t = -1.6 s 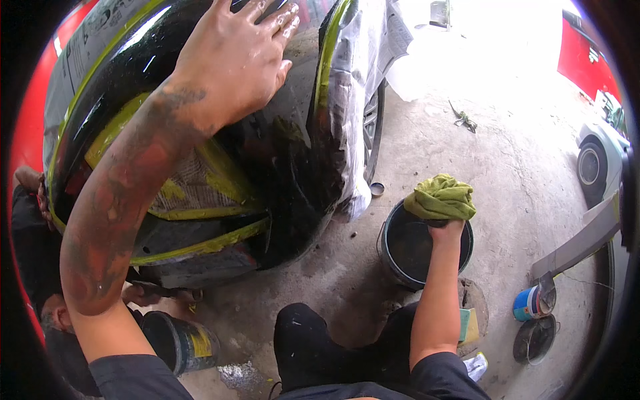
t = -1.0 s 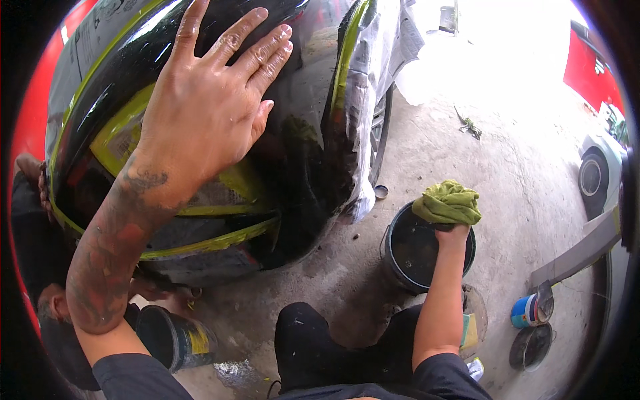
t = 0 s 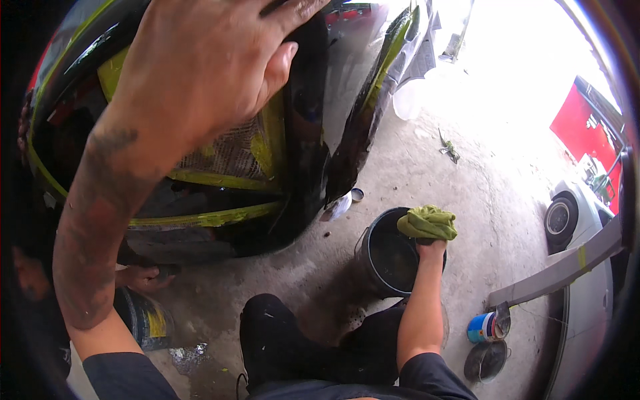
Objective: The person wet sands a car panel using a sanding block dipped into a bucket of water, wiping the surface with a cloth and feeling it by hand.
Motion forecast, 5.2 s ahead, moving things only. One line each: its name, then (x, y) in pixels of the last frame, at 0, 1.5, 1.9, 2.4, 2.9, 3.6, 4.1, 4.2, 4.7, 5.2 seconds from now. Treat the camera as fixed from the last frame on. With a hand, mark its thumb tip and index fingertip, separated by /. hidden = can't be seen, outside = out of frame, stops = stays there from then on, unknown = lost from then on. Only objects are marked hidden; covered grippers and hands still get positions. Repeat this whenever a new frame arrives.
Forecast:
green cloth: (428, 223) (425, 223) (426, 224) (426, 224) (425, 223) (426, 223) (421, 223) (416, 214) (372, 23) hidden
black sanding block: (424, 241) (422, 242) (422, 242) (422, 243) (421, 242) (421, 243) (430, 203) (420, 197) (394, 222) (359, 84)
left hand: (291, 47)/outside (231, 47)/outside (256, 132)/(307, 75) (243, 74)/(270, 7) (231, 99)/(257, 35) (320, 64)/(337, 23) (432, 248)/(429, 204) (417, 223)/(416, 199) (418, 20)/(366, 21) outside
right hand: (444, 212)/(437, 208) (442, 214)/(434, 205) (443, 214)/(434, 208) (444, 214)/(434, 207) (442, 214)/(433, 208) (444, 214)/(434, 204) (433, 221)/(424, 199) (427, 211)/(417, 198) (415, 202)/(409, 192) (342, 95)/(372, 60)

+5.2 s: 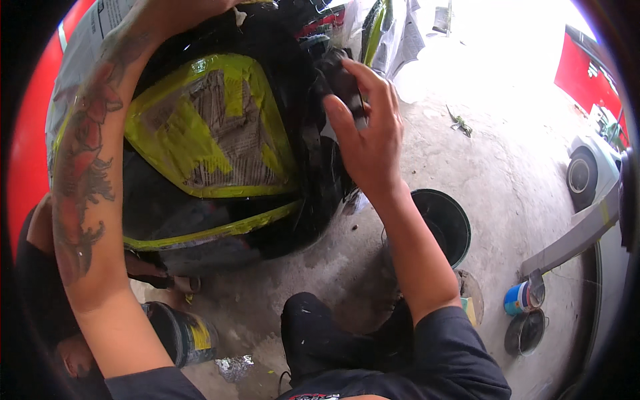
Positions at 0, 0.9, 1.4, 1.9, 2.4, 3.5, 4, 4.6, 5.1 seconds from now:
black sanding block: (342, 85) (332, 71) (331, 50) (331, 34) (328, 59) (333, 53) (331, 76) (339, 56) (337, 63)
right hand: (330, 98)/(348, 61) (326, 86)/(333, 53) (319, 63)/(323, 30) (321, 40)/(320, 4) (316, 72)/(322, 39) (322, 71)/(335, 40) (322, 92)/(335, 63) (315, 66)/(333, 37) (321, 65)/(338, 37)

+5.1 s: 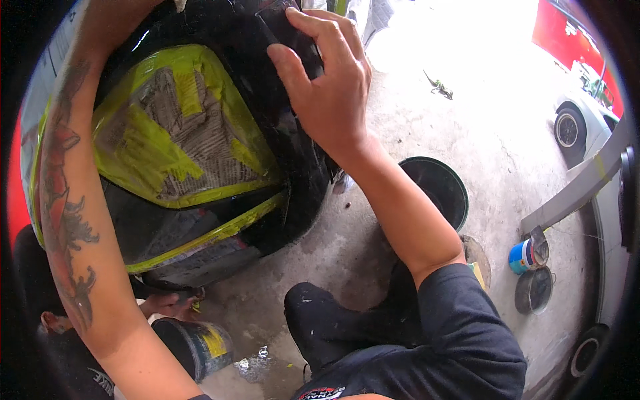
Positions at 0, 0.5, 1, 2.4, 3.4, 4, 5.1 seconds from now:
black sanding block: (295, 38) (298, 20) (285, 38) (284, 36) (289, 54) (283, 45) (278, 49)
right hand: (277, 43)/(292, 10) (280, 20)/outside (298, 54)/(288, 28) (276, 37)/(286, 5) (282, 73)/(290, 40) (268, 49)/(283, 18) (268, 62)/(282, 30)

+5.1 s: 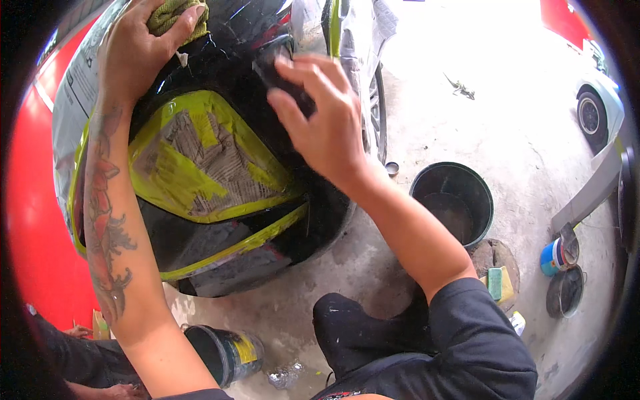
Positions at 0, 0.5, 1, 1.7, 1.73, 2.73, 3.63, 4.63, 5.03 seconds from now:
green cloth: (178, 17) (239, 13) (172, 17) (163, 25) (172, 21) (174, 36) hidden hidden hidden
black sanding block: (284, 77) (334, 100) (311, 36) (300, 26) (309, 25) (290, 69) (281, 50) (292, 51) (289, 56)
left hand: (199, 7)/outside (239, 22)/outside (187, 19)/(190, 2) (167, 34)/(167, 23) (193, 23)/(191, 11) (203, 19)/(200, 7) (198, 18)/(194, 6) (208, 21)/(200, 2) (207, 19)/(197, 0)
right hand: (277, 90)/(285, 60) (321, 111)/(332, 82) (292, 47)/(300, 26) (270, 40)/(283, 18) (287, 36)/(301, 16) (287, 81)/(288, 56) (269, 51)/(268, 21) (268, 47)/(268, 16) (267, 52)/(272, 21)

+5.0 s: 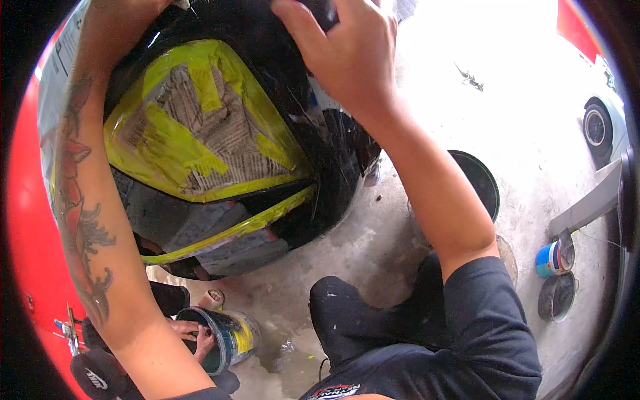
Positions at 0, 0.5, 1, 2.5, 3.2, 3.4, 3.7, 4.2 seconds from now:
black sanding block: (318, 12) (311, 28) (323, 40) outside outside (321, 23) (335, 1) (336, 22)
right hand: (292, 5)/outside (308, 35)/outside (318, 53)/(320, 26) outside outside (301, 32)/(313, 7) (318, 3)/outside (323, 31)/(336, 1)

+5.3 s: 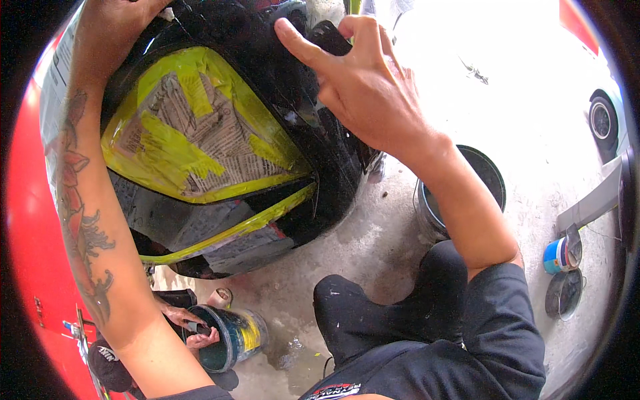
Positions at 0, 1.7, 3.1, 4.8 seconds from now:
black sanding block: (330, 40) (322, 34) (316, 21) outside
right hand: (337, 68)/(279, 25) (314, 59)/(301, 45) (302, 46)/(292, 25) (275, 20)/(262, 3)

